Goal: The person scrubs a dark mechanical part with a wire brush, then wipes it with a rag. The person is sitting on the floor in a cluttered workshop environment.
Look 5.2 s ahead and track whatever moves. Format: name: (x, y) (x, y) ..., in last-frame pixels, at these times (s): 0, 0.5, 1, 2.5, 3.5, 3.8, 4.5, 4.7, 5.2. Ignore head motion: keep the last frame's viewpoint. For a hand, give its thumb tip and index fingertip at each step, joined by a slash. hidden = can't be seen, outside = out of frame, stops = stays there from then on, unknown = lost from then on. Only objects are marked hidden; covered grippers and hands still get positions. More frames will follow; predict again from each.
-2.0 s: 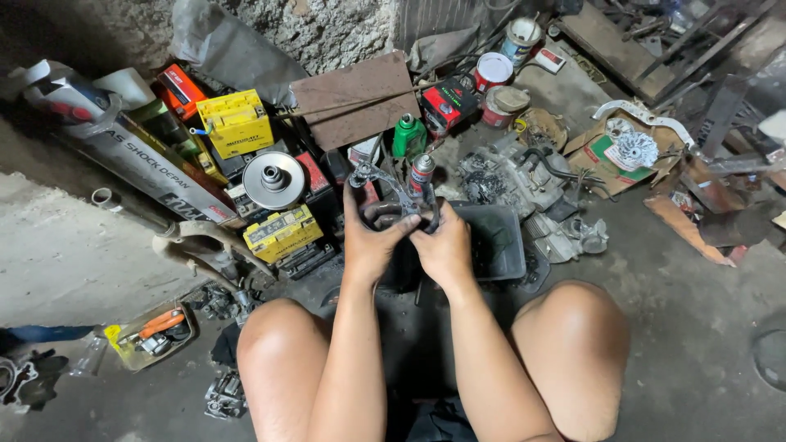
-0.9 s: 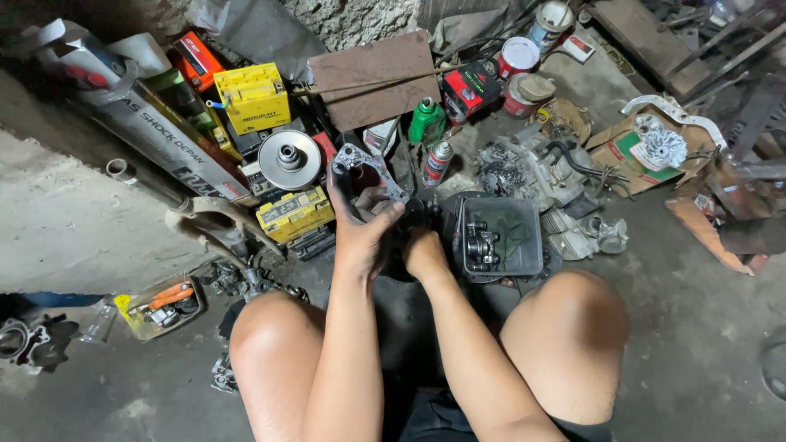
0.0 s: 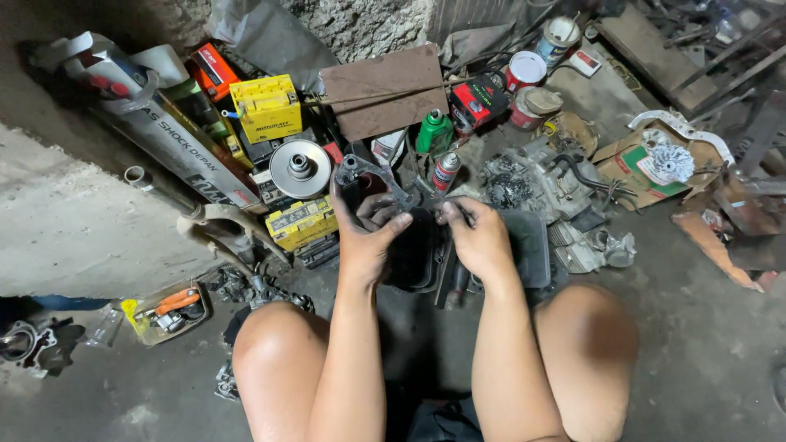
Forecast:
dark metal bracket: (371, 188) (386, 194) (395, 199) (428, 227) (383, 198) (412, 210) (366, 197) (360, 189) (363, 190)
small wire brush: (430, 204) (428, 212) (436, 212) (453, 207) (429, 219) (438, 205) (435, 217) (433, 213) (428, 203)
left hand: (408, 217)/(333, 176) (423, 227)/(352, 179) (431, 229)/(361, 174) (466, 260)/(420, 188) (416, 220)/(348, 180) (441, 248)/(385, 180) (405, 207)/(331, 179) (402, 206)/(325, 179) (407, 221)/(326, 174)
right hand: (447, 208)/(439, 213) (443, 223)/(440, 220) (451, 222)/(445, 215) (463, 215)/(462, 215) (451, 231)/(446, 226) (459, 217)/(457, 216) (440, 227)/(445, 223) (418, 248)/(421, 240) (403, 249)/(409, 251)

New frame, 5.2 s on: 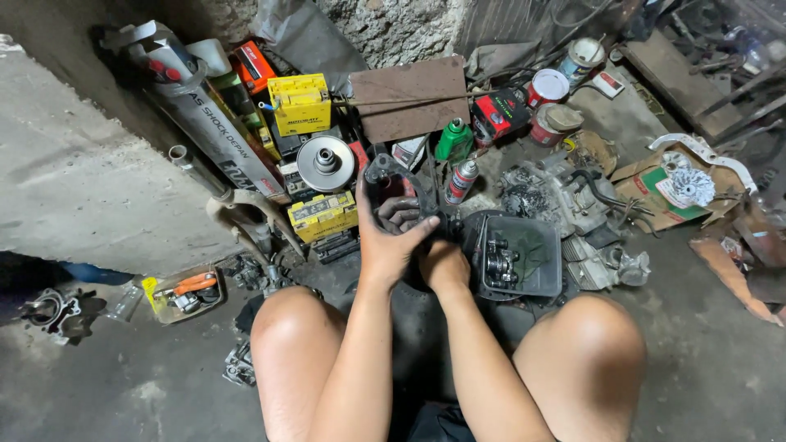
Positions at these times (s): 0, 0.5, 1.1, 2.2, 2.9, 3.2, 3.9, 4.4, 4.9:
dark metal bracket: (395, 192) (378, 185) (419, 198) (455, 230) (410, 199) (412, 197) (417, 207) (444, 238) (454, 244)
small wire brush: (457, 209) (453, 197) (461, 211) (484, 213) (461, 228) (464, 218) (465, 226) (482, 215) (493, 210)
left hand: (436, 224)/(362, 173) (415, 202)/(337, 183) (451, 229)/(386, 179) (474, 269)/(439, 193) (437, 227)/(372, 188) (435, 230)/(374, 194) (423, 240)/(397, 190) (431, 273)/(440, 202) (445, 287)/(443, 207)
right hand: (426, 253)/(431, 257) (464, 213)/(456, 211) (469, 219)/(463, 218) (489, 219)/(486, 220) (476, 236)/(472, 234) (477, 225)/(470, 225) (485, 230)/(477, 234) (492, 222)/(484, 222) (505, 220)/(497, 218)

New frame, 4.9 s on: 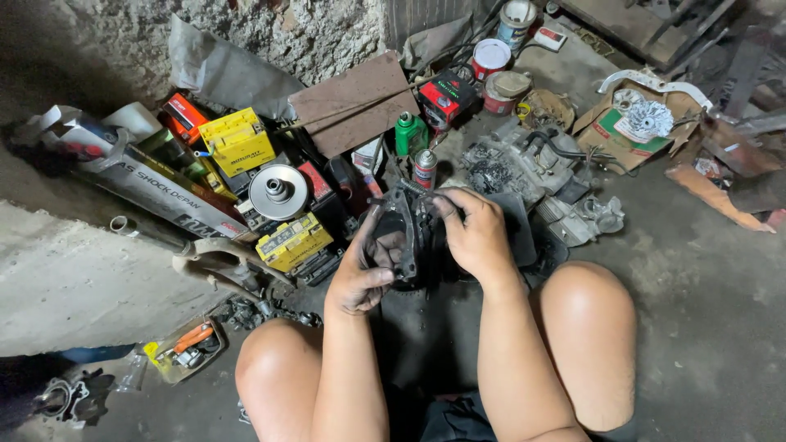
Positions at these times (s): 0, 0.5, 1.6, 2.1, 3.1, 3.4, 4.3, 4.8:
dark metal bracket: (398, 235) (403, 224) (391, 214) (381, 206) (358, 201) (365, 202) (358, 200) (381, 210)
small wire brush: (424, 193) (420, 200) (418, 197) (422, 198) (406, 224) (408, 214) (422, 209) (416, 209)
left hand: (397, 281)/(381, 200) (421, 256)/(387, 186) (417, 243)/(354, 183) (405, 238)/(347, 190) (390, 224)/(321, 192) (398, 230)/(328, 187) (390, 234)/(324, 195) (403, 235)/(361, 196)
right hand: (437, 199)/(431, 199) (432, 208)/(428, 209) (426, 203)/(424, 203) (432, 204)/(428, 205) (423, 230)/(417, 228) (422, 220)/(419, 219) (436, 206)/(435, 207) (411, 217)/(418, 213)

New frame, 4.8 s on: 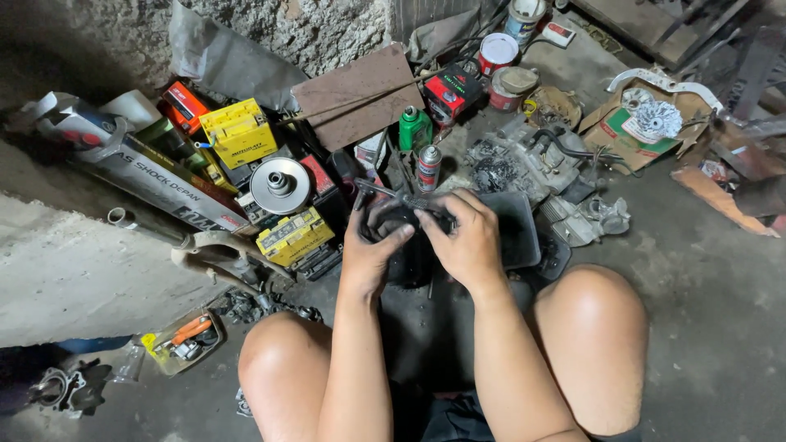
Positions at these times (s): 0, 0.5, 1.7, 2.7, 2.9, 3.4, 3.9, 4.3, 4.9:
dark metal bracket: (387, 206) (380, 209) (433, 222) (366, 183) (371, 186) (401, 193) (415, 210) (423, 212) (425, 214)
small wire brush: (424, 206) (398, 240) (457, 193) (409, 215) (402, 207) (424, 202) (435, 200) (444, 179) (442, 192)
left hand: (408, 232)/(366, 191) (356, 201)/(347, 194) (425, 254)/(425, 237) (394, 217)/(387, 205) (398, 220)/(393, 209) (400, 222)/(397, 212) (399, 232)/(400, 222) (402, 238)/(407, 227) (407, 242)/(413, 231)
right hand: (418, 214)/(426, 210) (402, 222)/(412, 223) (449, 195)/(449, 179) (424, 227)/(419, 250) (419, 217)/(415, 230) (440, 211)/(434, 221) (448, 213)/(439, 219) (459, 197)/(450, 198) (451, 197)/(444, 199)

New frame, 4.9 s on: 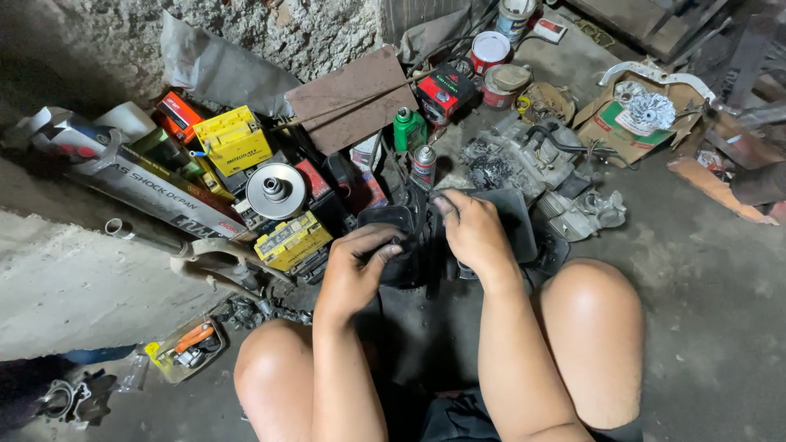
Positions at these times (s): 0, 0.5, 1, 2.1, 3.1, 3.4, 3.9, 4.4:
dark metal bracket: (415, 215) (386, 198) (375, 202) (379, 205) (407, 200) (416, 201) (417, 201) (421, 208)
small wire brush: (430, 193) (419, 218) hidden (405, 268) (402, 275) stops
dark green rag: (510, 222) (510, 222) (510, 222) (510, 222) (501, 215) (509, 209) (525, 164) (451, 178)
left hand: (398, 243)/(404, 232) (374, 226)/(372, 216) (374, 222)/(372, 212) (379, 222)/(377, 212) (398, 218)/(397, 207) (408, 219)/(407, 209) (411, 221)/(413, 211) (422, 226)/(422, 220)
right hand: (442, 197)/(435, 200) (421, 234)/(422, 222) (396, 240)/(397, 249) (422, 244)/(419, 244) (489, 231)/(493, 226) (494, 218)/(495, 212) (531, 179)/(553, 157) (426, 195)/(441, 171)

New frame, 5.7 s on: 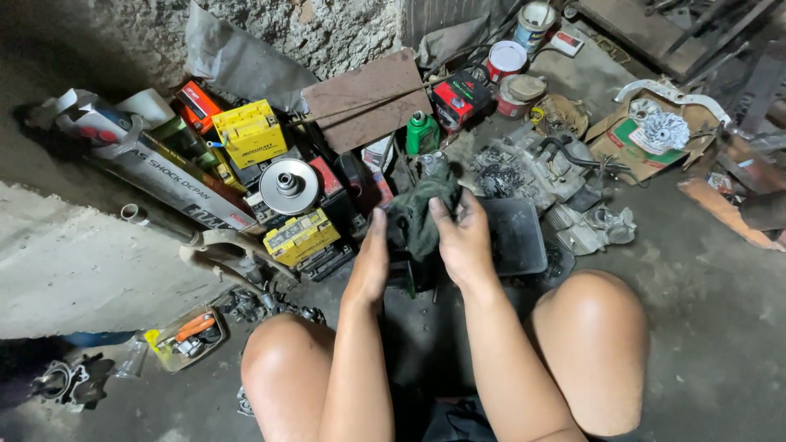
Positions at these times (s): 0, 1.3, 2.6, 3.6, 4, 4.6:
dark metal bracket: (405, 215) (380, 196) (424, 183) (435, 186) hidden hidden
dark green rag: (421, 209) (404, 205) (416, 201) (431, 207) stops
left hand: (388, 202)/(385, 208) (393, 216)/(367, 194) (400, 219)/(382, 186) (408, 222)/(398, 199) (422, 223)/(413, 206) (419, 223)/(413, 220)
right hand: (432, 202)/(436, 187) (416, 207)/(428, 184) (428, 204)/(425, 190) (459, 179)/(444, 200) (433, 200)/(433, 198) (440, 198)/(434, 201)

